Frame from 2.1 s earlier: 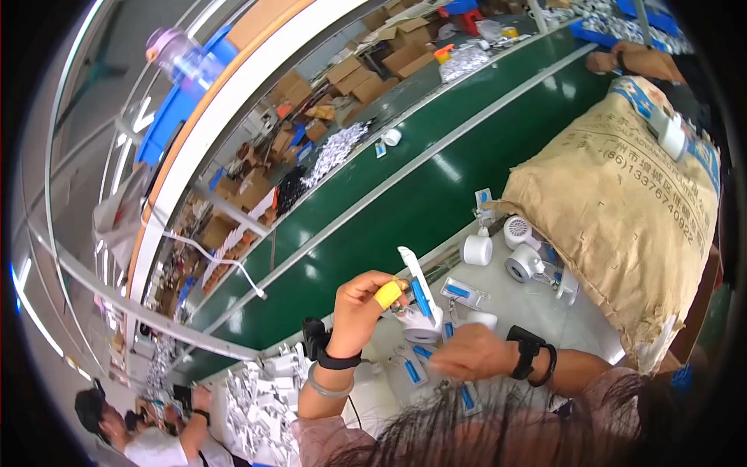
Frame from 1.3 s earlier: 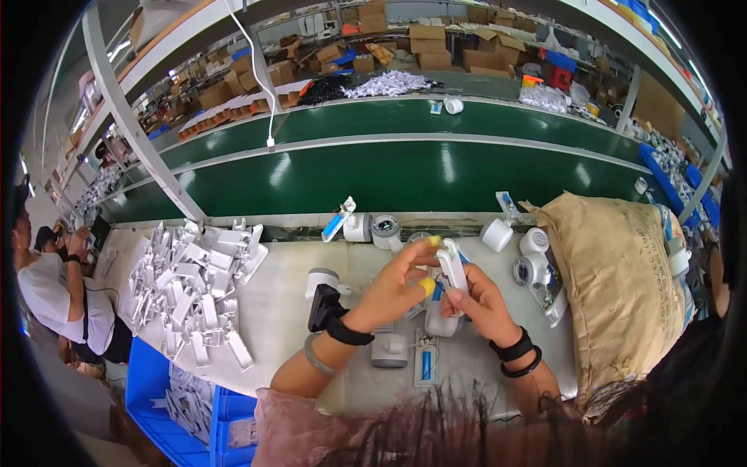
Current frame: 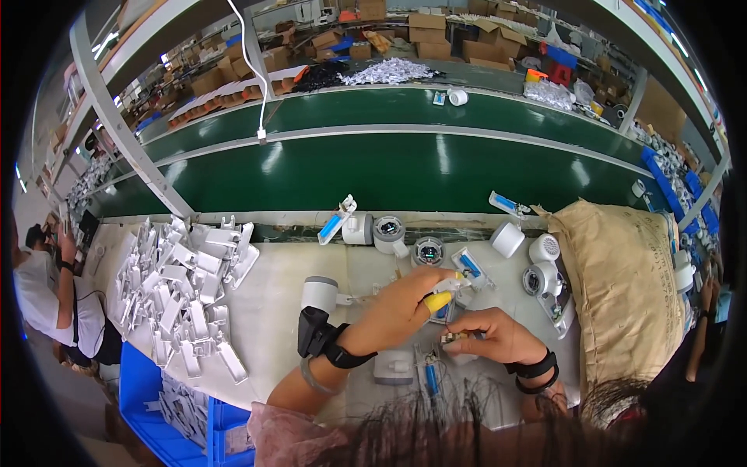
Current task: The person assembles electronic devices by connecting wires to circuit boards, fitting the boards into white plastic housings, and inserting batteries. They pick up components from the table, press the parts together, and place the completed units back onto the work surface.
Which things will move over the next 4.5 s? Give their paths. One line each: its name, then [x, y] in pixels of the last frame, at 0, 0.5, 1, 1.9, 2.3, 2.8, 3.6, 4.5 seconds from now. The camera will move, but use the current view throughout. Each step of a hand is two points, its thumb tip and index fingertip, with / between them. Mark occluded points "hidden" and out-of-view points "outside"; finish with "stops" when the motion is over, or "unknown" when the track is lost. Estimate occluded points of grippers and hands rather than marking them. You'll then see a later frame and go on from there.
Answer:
white handheld fan assembly with blue battery: [455, 313] [449, 296] [451, 293] [460, 302] [464, 306] [466, 306] [458, 310] [454, 308]
left hand: [441, 293]/[450, 265] [447, 297]/[454, 288] [442, 312]/[452, 276] [451, 322]/[458, 289] [454, 312]/[457, 297] [454, 308]/[461, 296] [458, 310]/[464, 300] [452, 300]/[456, 303]
right hand: [455, 345]/[445, 334] [473, 300]/[476, 292] [463, 313]/[465, 307] [465, 314]/[468, 308] [467, 311]/[469, 306] [467, 315]/[469, 309] [465, 313]/[466, 309] [463, 312]/[465, 302]

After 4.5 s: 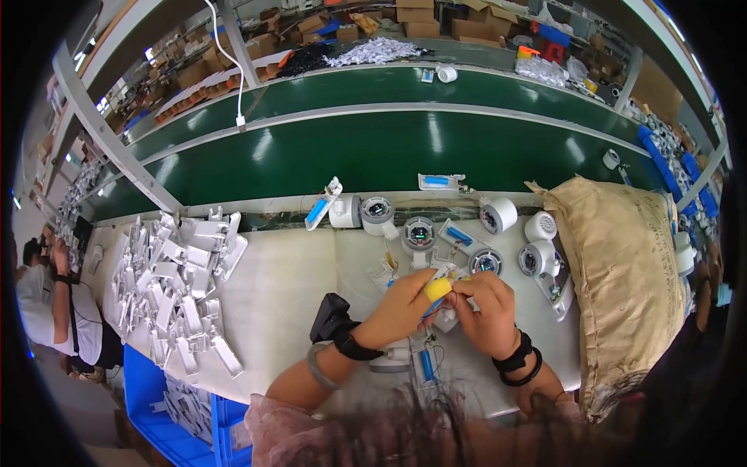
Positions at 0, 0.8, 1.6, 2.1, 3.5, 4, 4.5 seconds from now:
white handheld fan assembly with blue battery: [441, 298] [260, 173] stops
white handheld fan assembly with blue battery: [407, 361] [404, 361] [446, 290] [432, 266] [442, 283] [447, 285] [444, 289]
left hand: [444, 284]/[449, 286] [358, 232]/[366, 216] [425, 284]/[430, 270] [422, 280]/[425, 252] [437, 298]/[451, 269] [442, 298]/[455, 273] [436, 304]/[450, 274]
right hand: [456, 295]/[458, 285] [420, 349]/[414, 329] [475, 275]/[460, 251] [466, 285]/[464, 274] [459, 295]/[461, 290] stops

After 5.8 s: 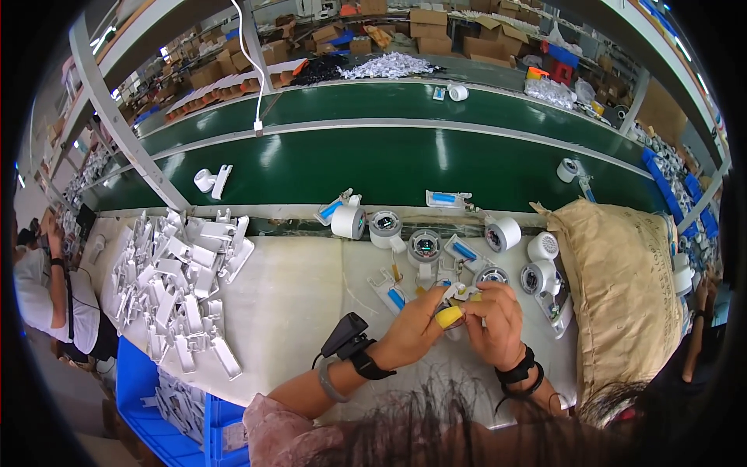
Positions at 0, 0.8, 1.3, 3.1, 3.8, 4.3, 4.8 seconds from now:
white handheld fan assembly with blue battery: [452, 306] [439, 305] [250, 142] stops
white handheld fan assembly with blue battery: [482, 221] [482, 221] [482, 221] [484, 224] [497, 317] [436, 293] [441, 294]
left hand: [451, 309]/[457, 296] [431, 291]/[438, 287] [329, 230]/[311, 201] [459, 205]/[458, 196] [457, 295]/[466, 272] [422, 287]/[429, 271] [435, 296]/[445, 280]
right hand: [464, 311]/[464, 304] [462, 311]/[466, 299] [454, 307]/[453, 297] [434, 331]/[431, 320] [478, 300]/[472, 296] [441, 326]/[443, 318] [464, 300]/[469, 294]

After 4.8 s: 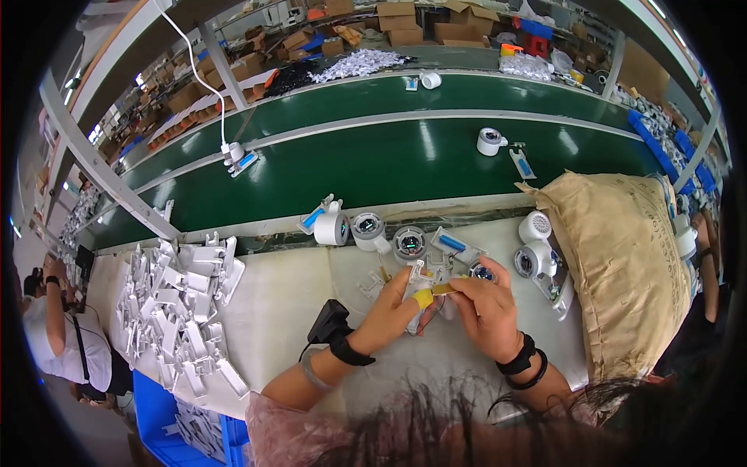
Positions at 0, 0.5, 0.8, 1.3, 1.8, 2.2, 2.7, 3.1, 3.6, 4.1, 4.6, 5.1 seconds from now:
white handheld fan assembly with blue battery: [425, 294] [435, 297] [436, 299] [437, 300] [440, 299] [442, 304] [402, 278] [346, 175] [314, 164] stops
white handheld fan assembly with blue battery: [503, 149] [503, 149] [503, 149] [503, 149] [503, 149] [503, 149] [503, 149] [503, 149] [481, 155] [481, 151] [594, 229] [455, 317]
left hand: [426, 293]/[434, 275] [430, 312]/[437, 280] [434, 312]/[440, 281] [436, 317]/[441, 281] [436, 310]/[438, 282] [433, 306]/[437, 285] [409, 261]/[422, 250] [357, 151]/[344, 132] [463, 162]/[443, 161] [458, 173]/[451, 161] [471, 228]/[485, 198] [408, 339]/[412, 315]
right hand: [455, 294]/[458, 288] [454, 307]/[451, 303] [454, 309]/[450, 304] [454, 306]/[451, 301] [452, 306]/[452, 302] [448, 311]/[448, 307] [439, 318]/[439, 310] [431, 325]/[425, 316] [445, 317]/[453, 301] [447, 314]/[452, 292] [491, 264]/[522, 222] [450, 315]/[454, 307]

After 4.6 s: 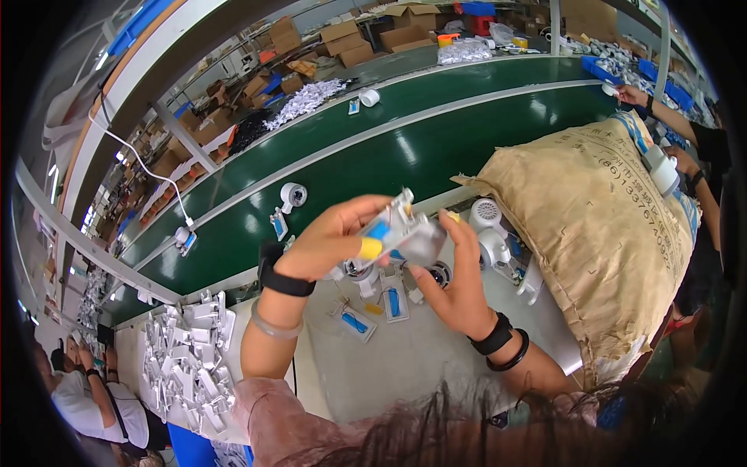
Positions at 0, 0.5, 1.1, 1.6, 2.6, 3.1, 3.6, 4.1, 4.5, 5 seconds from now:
white handheld fan assembly with blue battery: [403, 233] [369, 329] [345, 301] [358, 303] [369, 310] [375, 311] [378, 311] [382, 308] [386, 310] [309, 229]
left hand: [380, 244]/[399, 208] [370, 352]/[373, 330] [361, 308]/[373, 289] [377, 303]/[383, 282] [390, 321]/[389, 294] [390, 321]/[392, 289] [389, 322]/[392, 289] [392, 314]/[390, 285] [388, 312]/[392, 291] [277, 202]/[290, 200]
right hand: [425, 269]/[441, 221] [401, 324]/[401, 316] [403, 326]/[404, 319] [402, 306]/[402, 297] [404, 310]/[397, 306] [405, 310]/[397, 306] [404, 307]/[399, 304] [407, 310]/[398, 305] [400, 311]/[397, 308] [389, 310]/[381, 299]

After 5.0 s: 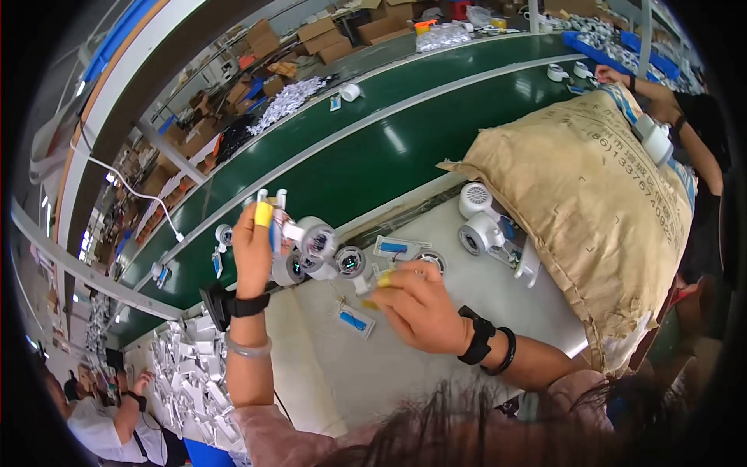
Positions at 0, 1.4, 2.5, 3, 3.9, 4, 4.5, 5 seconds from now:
white handheld fan assembly with blue battery: [296, 232] [205, 252] stops
white handheld fan assembly with blue battery: [496, 245] [387, 307] [390, 334] [402, 316] [388, 305] [389, 306] [389, 303] [394, 303]
left hand: [261, 208]/[276, 205] [359, 262]/[364, 249] [363, 301]/[372, 274] [406, 324]/[388, 265] [363, 281]/[375, 270] [371, 285]/[377, 269] [381, 309]/[378, 271] [386, 317]/[385, 280]
right hand: [386, 308]/[375, 298] [393, 338]/[384, 337] [389, 336]/[390, 329] [403, 290]/[402, 290] [403, 290]/[402, 287] [402, 291]/[399, 287] [398, 301]/[393, 297] [400, 303]/[396, 301]

